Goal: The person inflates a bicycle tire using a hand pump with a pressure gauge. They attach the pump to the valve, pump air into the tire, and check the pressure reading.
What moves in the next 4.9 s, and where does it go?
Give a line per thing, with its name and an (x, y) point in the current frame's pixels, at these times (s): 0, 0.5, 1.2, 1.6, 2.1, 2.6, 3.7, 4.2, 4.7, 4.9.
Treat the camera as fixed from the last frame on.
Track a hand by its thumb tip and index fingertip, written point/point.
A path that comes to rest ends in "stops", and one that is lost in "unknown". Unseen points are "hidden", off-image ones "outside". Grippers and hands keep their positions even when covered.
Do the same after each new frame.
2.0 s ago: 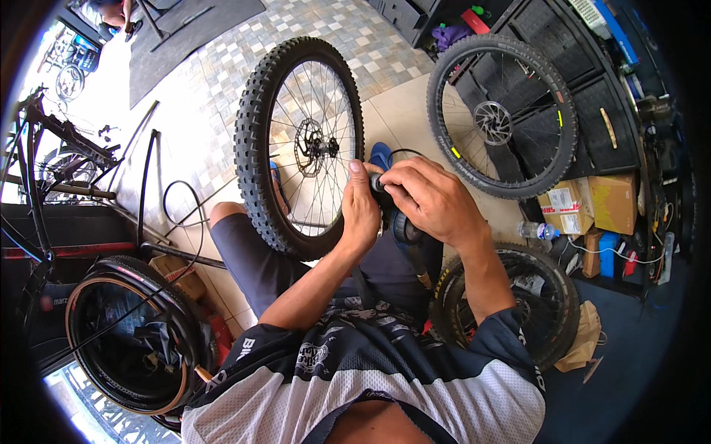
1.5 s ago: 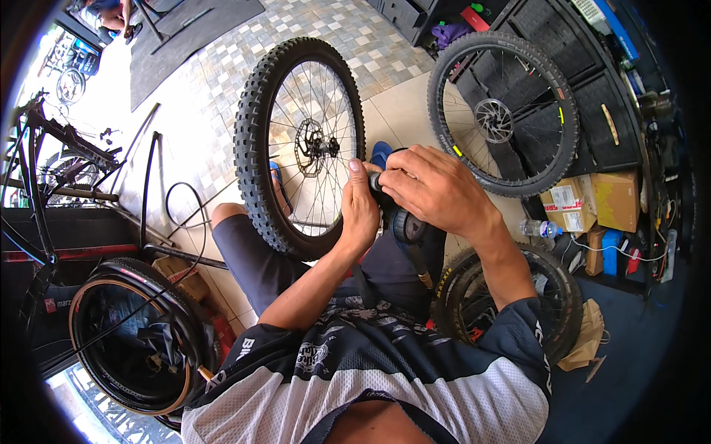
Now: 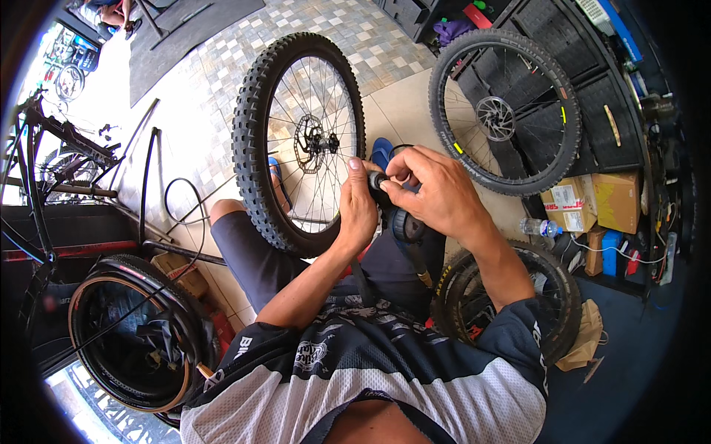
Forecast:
blue tire inflator with pressure gauge: (407, 224) (407, 231) (404, 233) (404, 227) (392, 229) (393, 233) (399, 231) (403, 231) stops
left hand: (348, 158)/(384, 179) (351, 159)/(384, 184) (357, 160)/(384, 181) (349, 160)/(379, 181) (338, 161)/(372, 167) (342, 161)/(372, 171) (363, 168)/(381, 178) (354, 159)/(382, 179) (359, 160)/(387, 183) (359, 162)/(385, 186)
right hand: (390, 183)/(399, 175) (390, 189)/(398, 185) (389, 186)/(398, 177) (384, 183)/(390, 177) (377, 191)/(371, 171) (367, 186)/(371, 178) (383, 197)/(378, 182) (383, 194)/(382, 181) (393, 193)/(391, 185) (396, 197)/(396, 190)

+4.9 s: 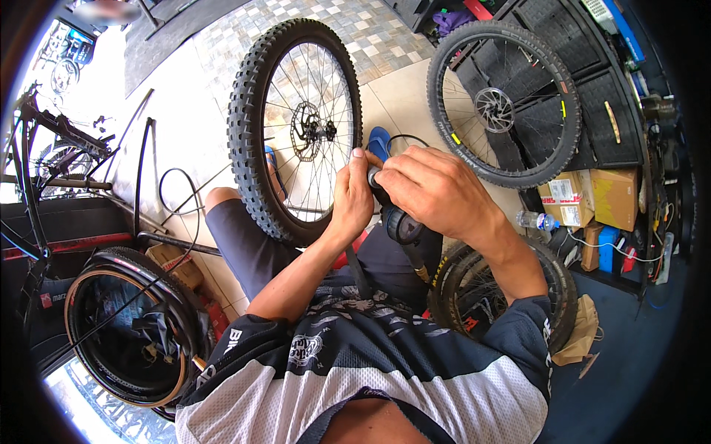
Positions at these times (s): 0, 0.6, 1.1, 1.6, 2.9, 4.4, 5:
blue tire inflator with pressure gauge: (403, 224) (404, 224) (400, 221) (379, 220) (371, 200) (385, 193) (380, 197)
left hand: (356, 149)/(383, 174) (356, 150)/(381, 172) (351, 147)/(379, 169) (334, 145)/(352, 173) (333, 146)/(343, 125) (354, 148)/(356, 117) (353, 136)/(356, 129)
right hand: (394, 185)/(394, 178) (388, 183)/(389, 174) (383, 191)/(380, 173) (370, 258)/(357, 213) (361, 220)/(373, 165) (370, 215)/(379, 164) (364, 219)/(376, 166)

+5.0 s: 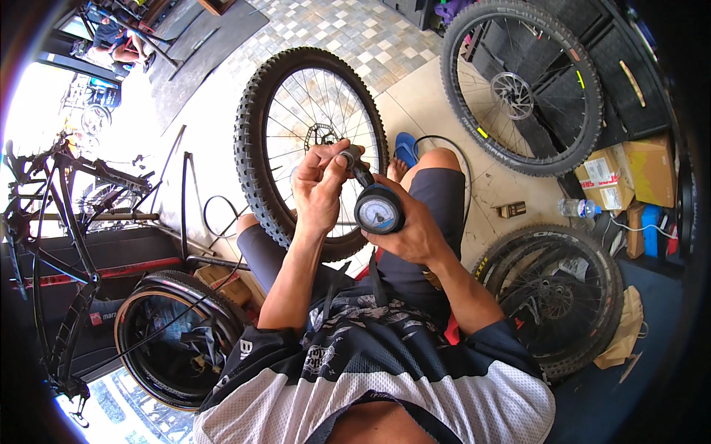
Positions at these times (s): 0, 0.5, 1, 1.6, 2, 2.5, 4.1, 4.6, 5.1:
bicycle wheel with wide knobby black tire: (311, 152) (311, 152) (311, 152) (311, 152) (311, 152) (311, 152) (343, 197) (341, 192) (298, 172)
blue tire inflator with pressure gauge: (379, 211) (372, 212) (350, 199) (346, 201) (345, 199) (352, 190) (429, 109) (420, 108) (428, 111)
left hand: (340, 156)/(345, 148) (341, 161)/(342, 153) (307, 163)/(322, 150) (319, 161)/(330, 160) (317, 162)/(324, 160) (315, 156)/(323, 154) (233, 209)/(246, 219) (233, 206)/(246, 215) (222, 146)/(221, 170)
right hand: (367, 233)/(375, 180) (363, 234)/(375, 181) (377, 238)/(378, 206) (373, 234)/(376, 204) (359, 227)/(362, 210) (358, 227)/(357, 222) (431, 120)/(421, 133) (423, 121)/(414, 131) (427, 132)/(416, 132)

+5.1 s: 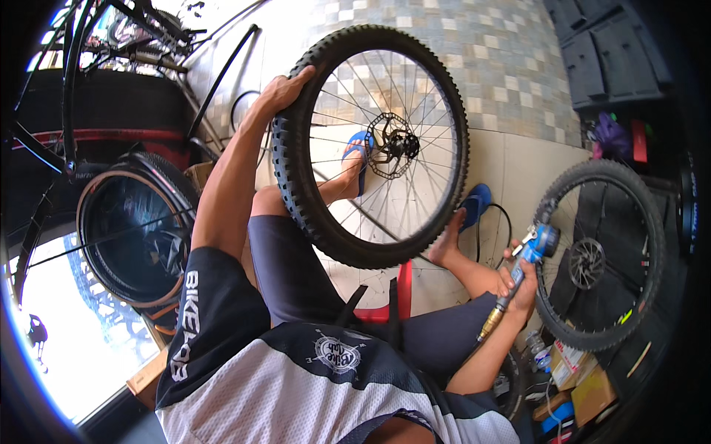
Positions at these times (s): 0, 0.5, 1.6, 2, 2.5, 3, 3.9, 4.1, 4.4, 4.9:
bicycle wheel with wide knobby black tire: (372, 147) (437, 172) (440, 196) (441, 197) stops
blue tire inflator with pressure gauge: (541, 242) (457, 233) (429, 235) stops
left hand: (314, 72)/(291, 92) (410, 158)/(380, 115) (434, 192)/(404, 146) (435, 195)/(406, 150) (438, 196)/(409, 150) (442, 197)/(412, 149) stops
right hand: (525, 259)/(516, 242) (445, 274)/(449, 256) (426, 281)/(432, 258) (424, 281)/(430, 259) (422, 280)/(427, 261) (423, 280)/(428, 261) (424, 277)/(432, 264) stops

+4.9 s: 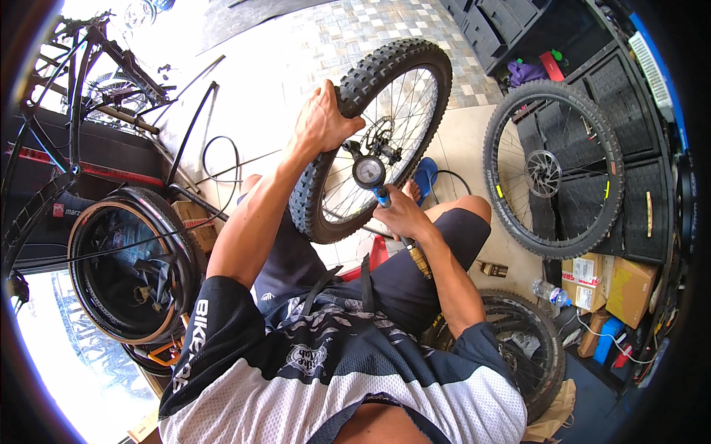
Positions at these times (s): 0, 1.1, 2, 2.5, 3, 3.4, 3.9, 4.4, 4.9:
bicycle wheel with wide knobby black tire: (371, 140) (371, 141) (370, 140) (368, 141) (369, 141) (367, 141) (367, 142) (357, 139) (337, 140)
blue tire inflator with pressure gauge: (369, 171) (369, 173) (367, 174) (366, 174) (367, 173) (365, 173) (364, 173) (391, 171) (399, 167)
left hand: (359, 120)/(330, 99) (358, 121)/(330, 97) (357, 122)/(329, 99) (356, 121)/(328, 98) (356, 121)/(329, 100) (355, 121)/(327, 98) (349, 118)/(323, 102) (317, 118)/(312, 77) (287, 137)/(285, 131)
right hand: (378, 209)/(382, 203) (376, 211)/(384, 202) (376, 211)/(380, 200) (376, 212)/(380, 204) (375, 211)/(378, 202) (374, 211)/(377, 201) (374, 213)/(376, 202) (392, 208)/(397, 201) (398, 203)/(402, 200)

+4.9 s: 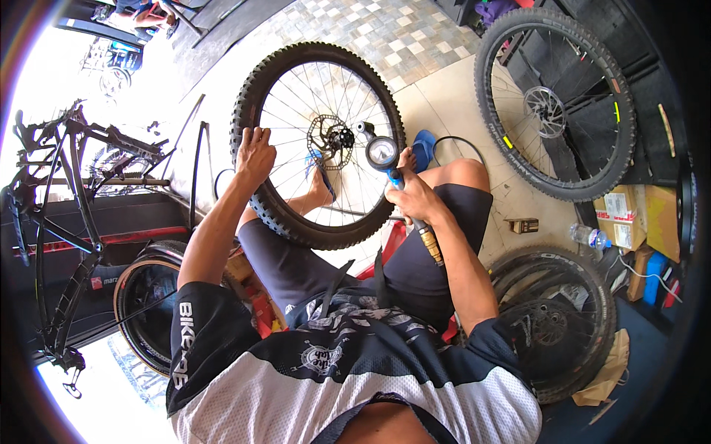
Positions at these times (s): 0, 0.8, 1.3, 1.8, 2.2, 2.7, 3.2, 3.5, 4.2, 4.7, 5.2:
bicycle wheel with wide knobby black tire: (319, 144) (319, 144) (319, 143) (338, 161) (341, 165) (346, 169) stops
blue tire inflator with pressure gauge: (382, 153) (378, 155) (381, 158) (468, 126) (445, 116) (436, 114) (433, 115) stops
left hand: (271, 158)/(267, 153) (295, 149)/(291, 145) (231, 161)/(232, 165) (241, 195)/(248, 195) (244, 205)/(251, 205) (252, 210)/(260, 212) (260, 213)/(263, 216) (252, 205)/(259, 208) (260, 207)/(261, 209) stops
right hand: (391, 191)/(397, 185) (387, 191)/(394, 183) (390, 196)/(389, 179) (455, 147)/(449, 144) (446, 126)/(436, 138) (426, 131)/(428, 142) (418, 134)/(418, 144) (419, 131)/(421, 145) (414, 132)/(416, 147) stops

